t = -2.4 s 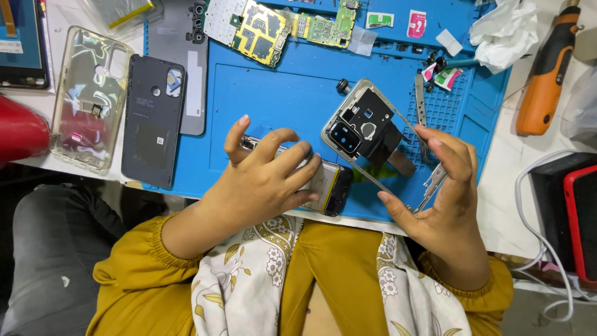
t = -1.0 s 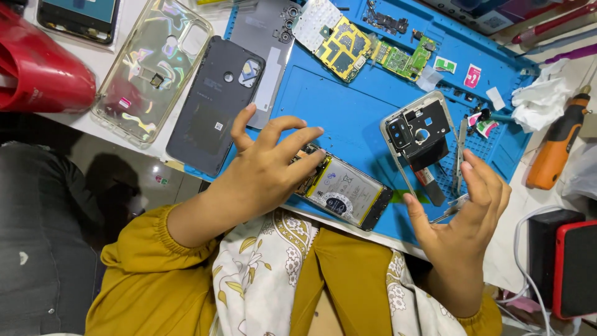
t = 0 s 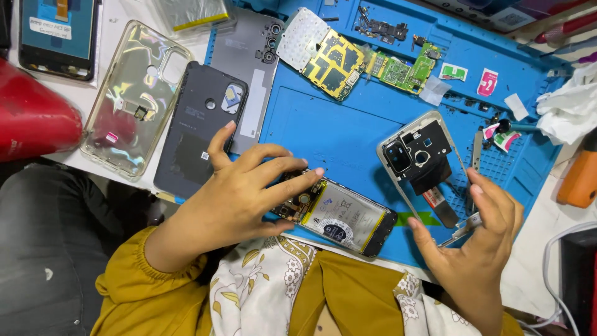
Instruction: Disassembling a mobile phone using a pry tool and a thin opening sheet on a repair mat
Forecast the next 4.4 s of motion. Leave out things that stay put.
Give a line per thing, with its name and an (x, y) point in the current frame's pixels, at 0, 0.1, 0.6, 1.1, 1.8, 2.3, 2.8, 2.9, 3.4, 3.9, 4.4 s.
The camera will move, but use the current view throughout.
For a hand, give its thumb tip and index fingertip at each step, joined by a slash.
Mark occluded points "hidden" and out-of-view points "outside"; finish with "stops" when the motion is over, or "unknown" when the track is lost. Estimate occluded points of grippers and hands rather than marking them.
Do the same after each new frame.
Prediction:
opened phone body with exposed battery: (334, 213) (333, 212) (337, 222) (339, 225) (337, 224) (327, 215) (319, 220) stops
silver phone midframe with camera cover: (431, 179) (430, 178) (438, 179) (441, 178) (432, 180) (404, 187) (355, 175) (349, 167) (383, 193) (407, 197) (402, 197)
left hand: (294, 226)/(318, 172) (292, 223)/(314, 175) (279, 193)/(304, 218) (288, 211)/(302, 230) (298, 218)/(291, 203) (285, 229)/(302, 184) (262, 221)/(267, 170) (256, 212)/(258, 163) (242, 192)/(247, 196) (225, 189)/(262, 184) (307, 205)/(309, 188)
right hand: (412, 216)/(472, 191) (411, 217)/(473, 190) (416, 223)/(490, 198) (418, 221)/(491, 198) (413, 222)/(485, 197) (394, 230)/(447, 196) (362, 216)/(387, 172) (358, 207)/(380, 166) (418, 266)/(417, 172) (473, 253)/(425, 223) (466, 251)/(409, 184)

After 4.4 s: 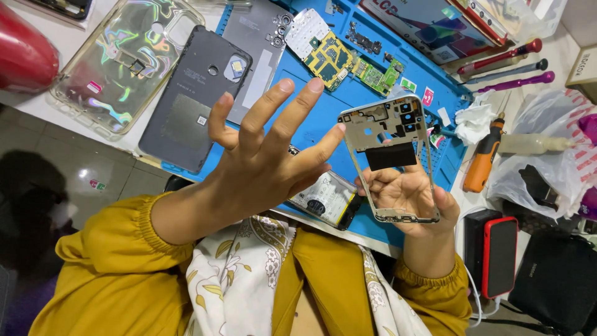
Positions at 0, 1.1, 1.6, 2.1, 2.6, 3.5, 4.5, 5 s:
silver phone midframe with camera cover: (391, 159) (393, 159) (425, 151) (435, 149) (434, 152) (427, 154) (421, 128) (423, 132)
left hand: (330, 152)/(334, 135) (324, 333)/(346, 324) (306, 154)/(309, 170) (262, 200)/(294, 136) (274, 187)/(306, 126) (307, 151)/(273, 157) (310, 159)/(311, 164) (322, 179)/(312, 164)
right hand: (438, 193)/(396, 149) (442, 191)/(400, 181) (465, 192)/(417, 158) (472, 193)/(429, 162) (471, 197)/(431, 161) (452, 204)/(428, 136) (407, 175)/(453, 135) (414, 182)/(457, 139)

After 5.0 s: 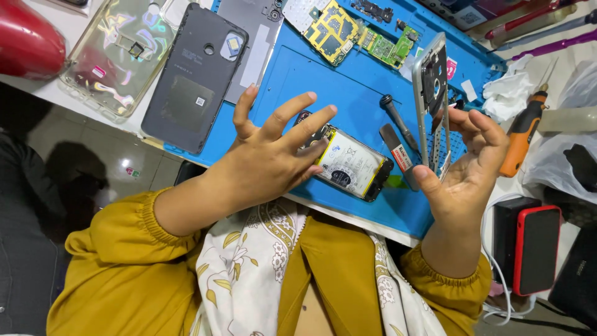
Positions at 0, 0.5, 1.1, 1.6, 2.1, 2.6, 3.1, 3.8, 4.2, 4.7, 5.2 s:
silver phone midframe with camera cover: (433, 110) (432, 114) (431, 119) (429, 120) (431, 120) (452, 134) (451, 140) (444, 133) (371, 143) (331, 153) (336, 155)
left hand: (324, 165)/(313, 149) (328, 164)/(315, 155) (332, 166)/(328, 141) (338, 159)/(340, 130) (355, 163)/(340, 137) (346, 147)/(353, 146) (347, 144)/(357, 142) (341, 140)/(357, 138) (312, 118)/(317, 115) (285, 155)/(285, 138) (290, 152)/(288, 144)
right hand: (421, 167)/(473, 117) (419, 171)/(476, 120) (419, 174)/(475, 123) (418, 174)/(473, 122) (421, 177)/(476, 124) (439, 191)/(501, 144) (436, 199)/(507, 150) (430, 189)/(497, 141) (373, 181)/(405, 137) (338, 191)/(354, 148) (338, 196)/(356, 149)

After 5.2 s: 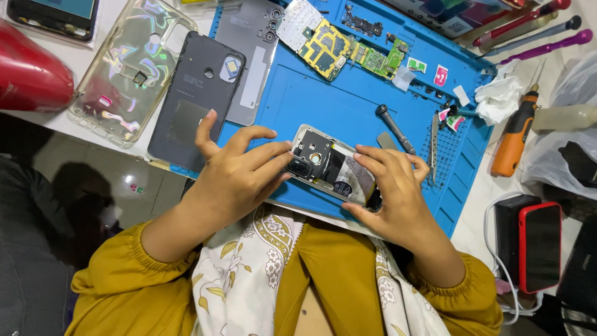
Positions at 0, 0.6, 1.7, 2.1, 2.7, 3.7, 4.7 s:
opened phone body with exposed battery: (334, 170) (334, 170) (334, 170) (334, 170) (334, 170) (330, 173) (333, 199)
silver phone midframe with camera cover: (336, 166) (334, 166) (340, 167) (341, 167) (337, 168) (339, 176) (344, 207)
left hand: (292, 166)/(289, 158) (289, 161)/(287, 159) (288, 162)/(286, 159) (289, 161)/(297, 146) (277, 152)/(314, 133) (305, 193)/(345, 146) (338, 205)/(333, 200)
right hand: (340, 205)/(355, 159) (342, 206)/(356, 161) (357, 210)/(388, 164) (356, 208)/(383, 171) (364, 211)/(366, 168) (352, 214)/(364, 171) (368, 212)/(365, 210)

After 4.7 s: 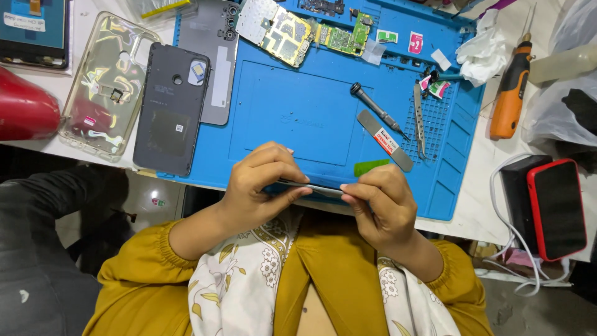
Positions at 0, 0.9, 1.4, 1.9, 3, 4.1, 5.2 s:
opened phone body with exposed battery: (319, 185) (308, 189) (296, 190) (303, 192) (324, 194) (334, 190) (314, 192)
silver phone midframe with camera cover: (319, 189) (308, 196) (297, 198) (305, 201) (326, 207) (341, 208) (315, 209)
left hand: (312, 188)/(306, 184) (309, 197)/(303, 187) (281, 195)/(271, 193) (297, 199)/(290, 194) (316, 205)/(301, 199) (342, 199)/(328, 202) (310, 215)/(300, 200)
right hand: (345, 191)/(343, 190) (325, 193)/(327, 197) (325, 198)/(326, 199) (325, 201)/(327, 201) (344, 214)/(354, 203) (372, 218)/(375, 212) (337, 219)/(345, 207)

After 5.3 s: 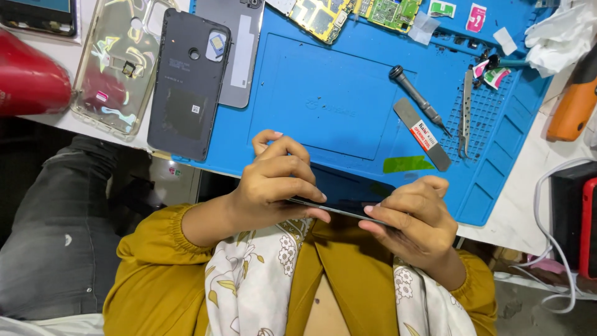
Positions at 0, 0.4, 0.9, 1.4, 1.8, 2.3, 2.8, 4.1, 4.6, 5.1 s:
opened phone body with exposed battery: (336, 190) (329, 190) (307, 186) (308, 182) (316, 185) (306, 182) (303, 183) (405, 231) (392, 256) (388, 256)
silver phone midframe with camera cover: (336, 210) (329, 207) (305, 202) (306, 198) (314, 201) (298, 199) (296, 200) (400, 248) (389, 281) (384, 284)
left hand: (329, 221)/(320, 201) (316, 211)/(308, 197) (306, 210)/(297, 197) (302, 208)/(299, 192) (307, 210)/(299, 193) (289, 217)/(298, 193) (291, 195)/(287, 195) (355, 225)/(358, 203) (383, 291)/(384, 278) (372, 289)/(364, 272)
right hand: (359, 222)/(368, 210) (361, 215)/(366, 207) (313, 207)/(318, 201) (310, 219)/(321, 194) (319, 212)/(330, 196) (309, 200)/(310, 200) (310, 203)/(309, 200) (430, 271)/(430, 246) (401, 294)/(407, 275) (407, 304)/(413, 278)

